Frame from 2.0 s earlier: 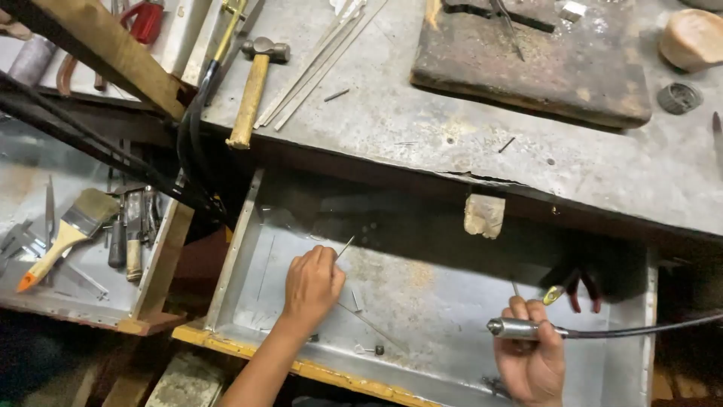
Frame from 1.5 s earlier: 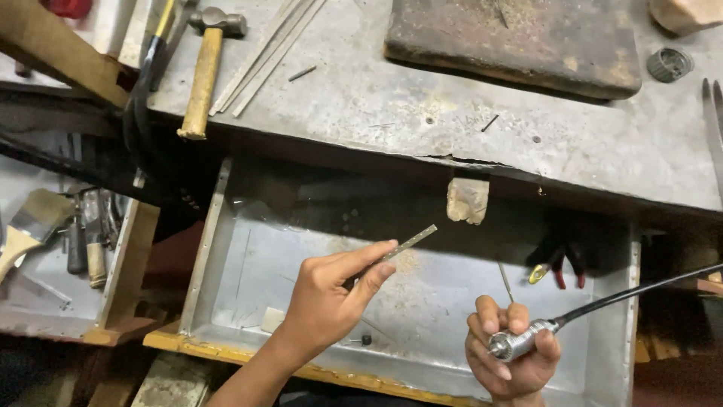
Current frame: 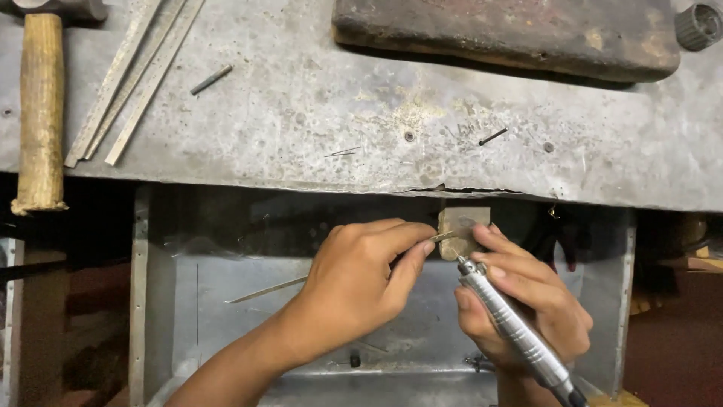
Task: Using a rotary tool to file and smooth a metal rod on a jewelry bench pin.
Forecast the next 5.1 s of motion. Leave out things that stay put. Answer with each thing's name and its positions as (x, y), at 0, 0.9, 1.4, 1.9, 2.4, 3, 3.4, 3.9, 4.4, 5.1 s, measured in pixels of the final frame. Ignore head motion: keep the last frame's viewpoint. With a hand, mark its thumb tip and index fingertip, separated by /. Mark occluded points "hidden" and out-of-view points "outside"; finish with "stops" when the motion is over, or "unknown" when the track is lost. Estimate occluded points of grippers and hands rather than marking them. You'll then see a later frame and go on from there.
thin flat metal rod: (341, 268) (342, 279) (340, 281) (340, 282) (343, 281) (343, 282) (345, 282) (356, 286) (350, 287) (373, 225)
silver rotary tool handpiece: (515, 328) (501, 314) (497, 312) (498, 311) (498, 310) (498, 310) (498, 311) (496, 312) (496, 309) (521, 319)
left hand: (426, 246)/(438, 234) (422, 254)/(432, 232) (420, 253)/(431, 233) (418, 251)/(431, 233) (417, 249)/(432, 236) (415, 248)/(430, 237) (420, 249)/(430, 234) (417, 255)/(431, 233) (417, 254)/(429, 229) (384, 217)/(396, 206)
right hand: (458, 292)/(492, 274) (453, 281)/(486, 271) (450, 280)/(485, 271) (451, 274)/(484, 269) (447, 273)/(484, 272) (450, 279)/(484, 270) (447, 280)/(481, 272) (446, 282)/(481, 270) (445, 278)/(481, 270) (478, 290)/(507, 273)

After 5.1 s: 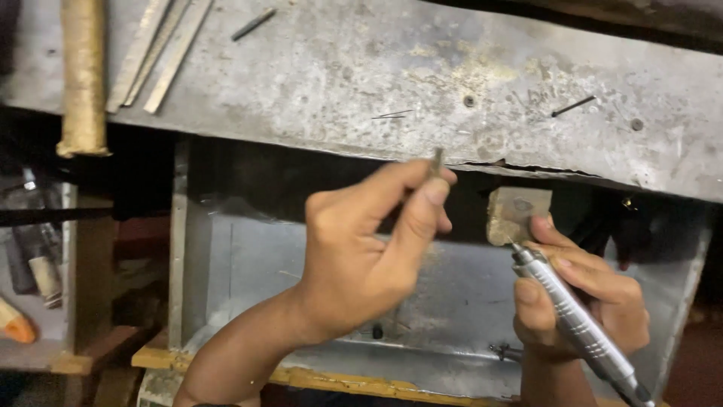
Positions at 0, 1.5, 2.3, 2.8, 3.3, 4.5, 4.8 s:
thin flat metal rod: (424, 198) (469, 249) (498, 228) (489, 216) (485, 219) stops
silver rotary tool handpiece: (574, 317) (644, 339) (612, 351) (558, 326) (541, 306) stops
left hand: (439, 189)/(451, 179) (345, 232)/(355, 225) (482, 238)/(481, 245) (473, 226)/(480, 228) (465, 232)/(473, 230) (465, 235)/(478, 224) (463, 235)/(479, 222)
right hand: (527, 280)/(562, 264) (618, 287)/(607, 272) (583, 357)/(620, 312) (504, 291)/(551, 275) (495, 271)/(536, 260) (495, 262)/(538, 258) (496, 260)/(538, 258)

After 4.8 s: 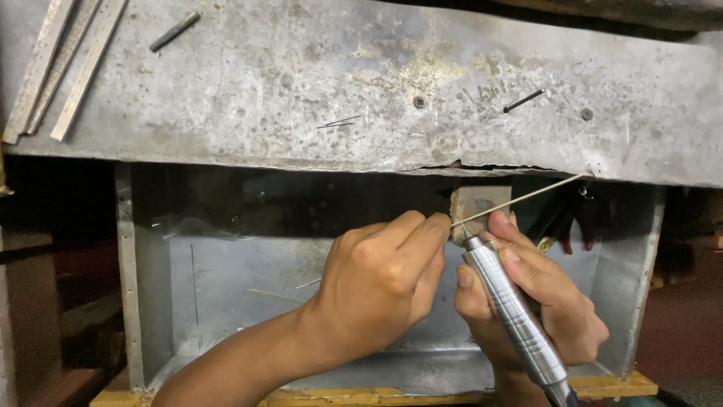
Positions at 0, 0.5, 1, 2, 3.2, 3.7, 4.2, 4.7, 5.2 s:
left hand: (430, 243)/(444, 229) (430, 242)/(445, 225) (435, 243)/(446, 219) (434, 241)/(447, 219) (434, 240)/(447, 220) (432, 237)/(446, 219) (439, 238)/(446, 242) (442, 234)/(429, 266) (438, 241)/(439, 253)
right hand: (464, 267)/(505, 262) (463, 266)/(505, 261) (460, 258)/(502, 262) (469, 252)/(506, 261) (459, 256)/(501, 261) (456, 262)/(501, 261) (463, 256)/(503, 262) (467, 255)/(503, 263) (463, 263)/(504, 266)

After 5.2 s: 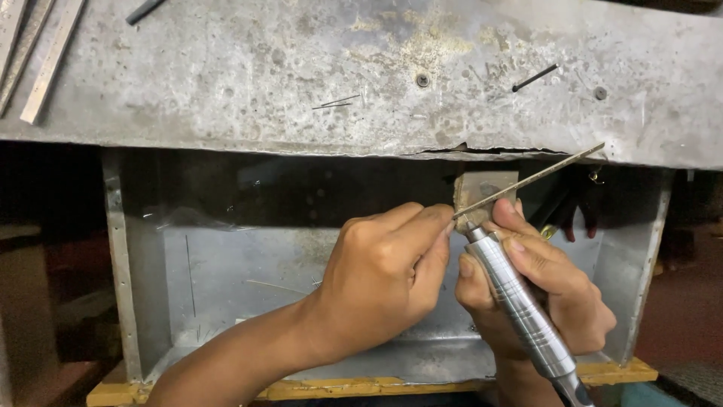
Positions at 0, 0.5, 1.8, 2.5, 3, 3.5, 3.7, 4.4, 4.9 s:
left hand: (440, 230)/(442, 243) (437, 227)/(444, 232) (434, 229)/(451, 210) (441, 230)/(451, 208) (436, 232)/(451, 230) (434, 230)/(449, 231) (435, 231)/(452, 224) (437, 230)/(453, 217) (441, 229)/(453, 210)

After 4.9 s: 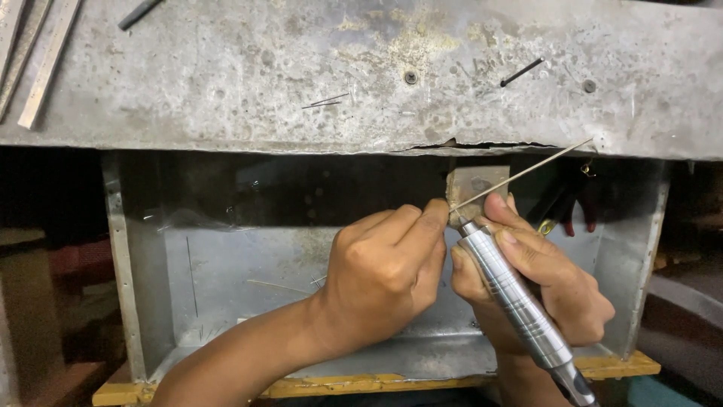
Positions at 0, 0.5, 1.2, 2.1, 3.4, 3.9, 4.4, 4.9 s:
thin flat metal rod: (453, 209) (452, 209) (463, 204) stops
left hand: (433, 224)/(444, 206) (431, 222)/(443, 206) (436, 225)/(439, 235) (429, 226)/(441, 221) (430, 224)/(445, 208) stops
right hand: (452, 238)/(498, 244) (443, 256)/(498, 247) (475, 229)/(503, 250) (457, 242)/(501, 247) (455, 244)/(503, 249) (461, 233)/(497, 249) (458, 234)/(497, 249) (450, 249)/(499, 247)

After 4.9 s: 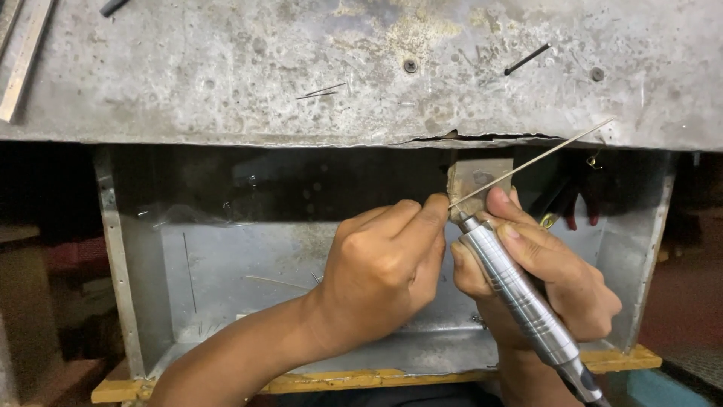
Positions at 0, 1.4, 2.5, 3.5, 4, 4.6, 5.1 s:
thin flat metal rod: (468, 197) (481, 189) stops
left hand: (429, 219)/(445, 203) (432, 223)/(444, 221) (426, 222)/(443, 210) (427, 221)/(443, 219) (426, 224)/(445, 214) (426, 222)/(445, 204) (420, 225)/(443, 201)
right hand: (451, 245)/(502, 242) (462, 240)/(503, 247) (453, 242)/(502, 243) (461, 232)/(503, 247) (455, 243)/(501, 243) (450, 249)/(499, 244) (450, 249)/(497, 243)

